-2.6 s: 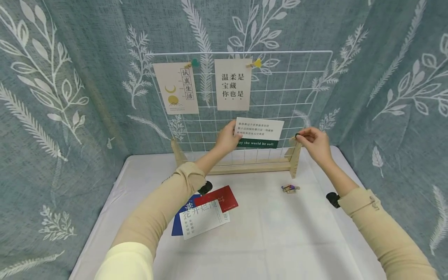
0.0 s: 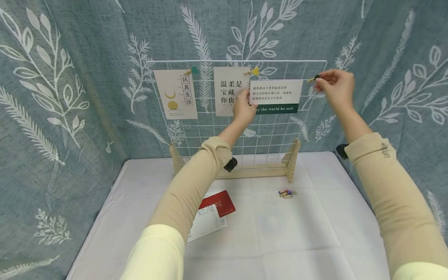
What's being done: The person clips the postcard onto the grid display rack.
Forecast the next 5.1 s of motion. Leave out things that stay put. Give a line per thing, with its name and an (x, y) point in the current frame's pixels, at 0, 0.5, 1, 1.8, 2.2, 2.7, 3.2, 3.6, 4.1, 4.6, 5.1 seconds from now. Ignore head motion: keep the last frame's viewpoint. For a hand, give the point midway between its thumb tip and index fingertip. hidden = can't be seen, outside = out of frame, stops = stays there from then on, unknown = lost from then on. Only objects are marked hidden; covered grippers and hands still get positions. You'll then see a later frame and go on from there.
left hand: (247, 101) (250, 99) (252, 98) (252, 97) (252, 96) (252, 98) (251, 97) (249, 98) (247, 100) (246, 105) (242, 112)

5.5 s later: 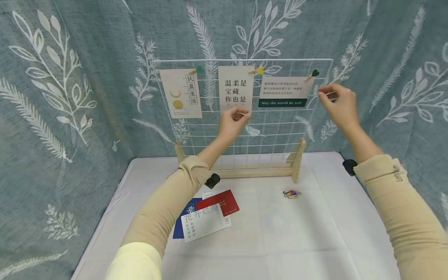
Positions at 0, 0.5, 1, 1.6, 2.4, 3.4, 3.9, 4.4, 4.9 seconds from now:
left hand: (240, 115) (232, 124) (222, 131) (210, 142) (188, 165) (185, 196) (184, 210) (182, 219) (183, 220)
right hand: (306, 93) (300, 110) (296, 124) (289, 141) (287, 164) (285, 183) (286, 190) (285, 196) (284, 199)

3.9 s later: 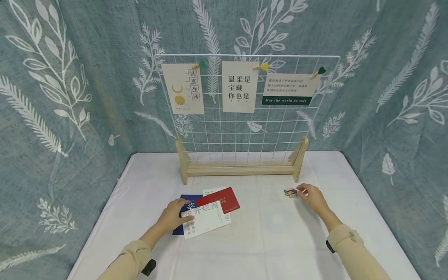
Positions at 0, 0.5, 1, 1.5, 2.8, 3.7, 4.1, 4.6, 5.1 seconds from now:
white postcard with large grey characters: (203, 219) (203, 219) (204, 219) (204, 219) (205, 218) (205, 204) (207, 195) (214, 203) (214, 218)
left hand: (184, 207) (182, 216) (183, 217) (183, 219) (184, 218) (185, 202) (185, 194) (191, 193) (198, 200)
right hand: (287, 189) (286, 195) (285, 198) (284, 199) (286, 197) (292, 193) (290, 192) stops

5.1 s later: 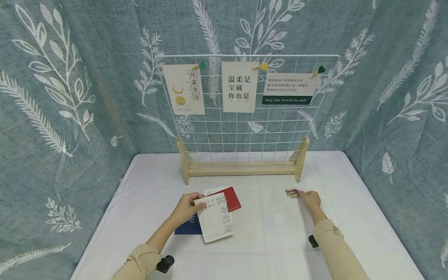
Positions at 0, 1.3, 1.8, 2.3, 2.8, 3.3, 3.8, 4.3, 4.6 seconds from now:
white postcard with large grey characters: (214, 218) (197, 219) (195, 212) (194, 208) (196, 207) (197, 208) (201, 206) (204, 193) (198, 191)
wooden clip with teal heart: hidden (299, 199) (298, 198) (293, 194) (289, 195) (285, 192) (281, 190) (273, 189) (267, 187)
left hand: (198, 200) (188, 204) (186, 198) (183, 192) (185, 191) (185, 192) (189, 193) (188, 189) (187, 185)
right hand: (289, 193) (292, 195) (290, 193) (284, 190) (282, 192) (277, 189) (271, 187) (264, 187) (259, 184)

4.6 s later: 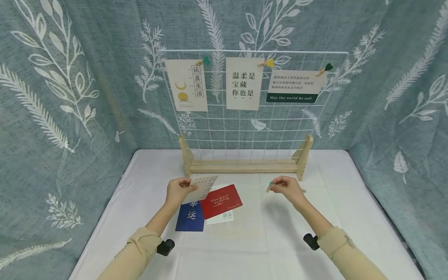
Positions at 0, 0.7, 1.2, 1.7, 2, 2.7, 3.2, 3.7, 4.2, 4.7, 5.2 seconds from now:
white postcard with large grey characters: (199, 189) (205, 184) (208, 178) (206, 168) (207, 163) (207, 152) (203, 146) (199, 141) (197, 137) stops
wooden clip with teal heart: (270, 187) (260, 181) (254, 172) (250, 165) (247, 161) (237, 146) (228, 140) (221, 135) (219, 126) (217, 121) (215, 119)
left hand: (188, 184) (191, 176) (192, 169) (191, 160) (192, 156) (191, 145) (188, 139) (184, 134) (182, 131) stops
right hand: (262, 184) (252, 178) (246, 169) (241, 164) (238, 159) (227, 142) (219, 137) (213, 133) (212, 126) (209, 122) (208, 121)

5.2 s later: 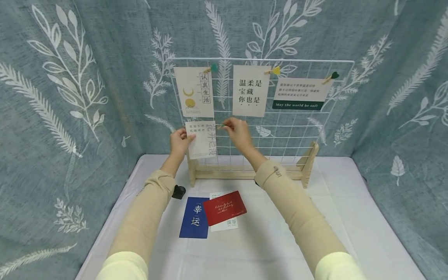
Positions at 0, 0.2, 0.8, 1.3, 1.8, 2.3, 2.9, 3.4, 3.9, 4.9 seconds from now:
right hand: (214, 127) (213, 124) (212, 120) (211, 120) (210, 122) (210, 123) (211, 124) (214, 126) (220, 131) (229, 140)

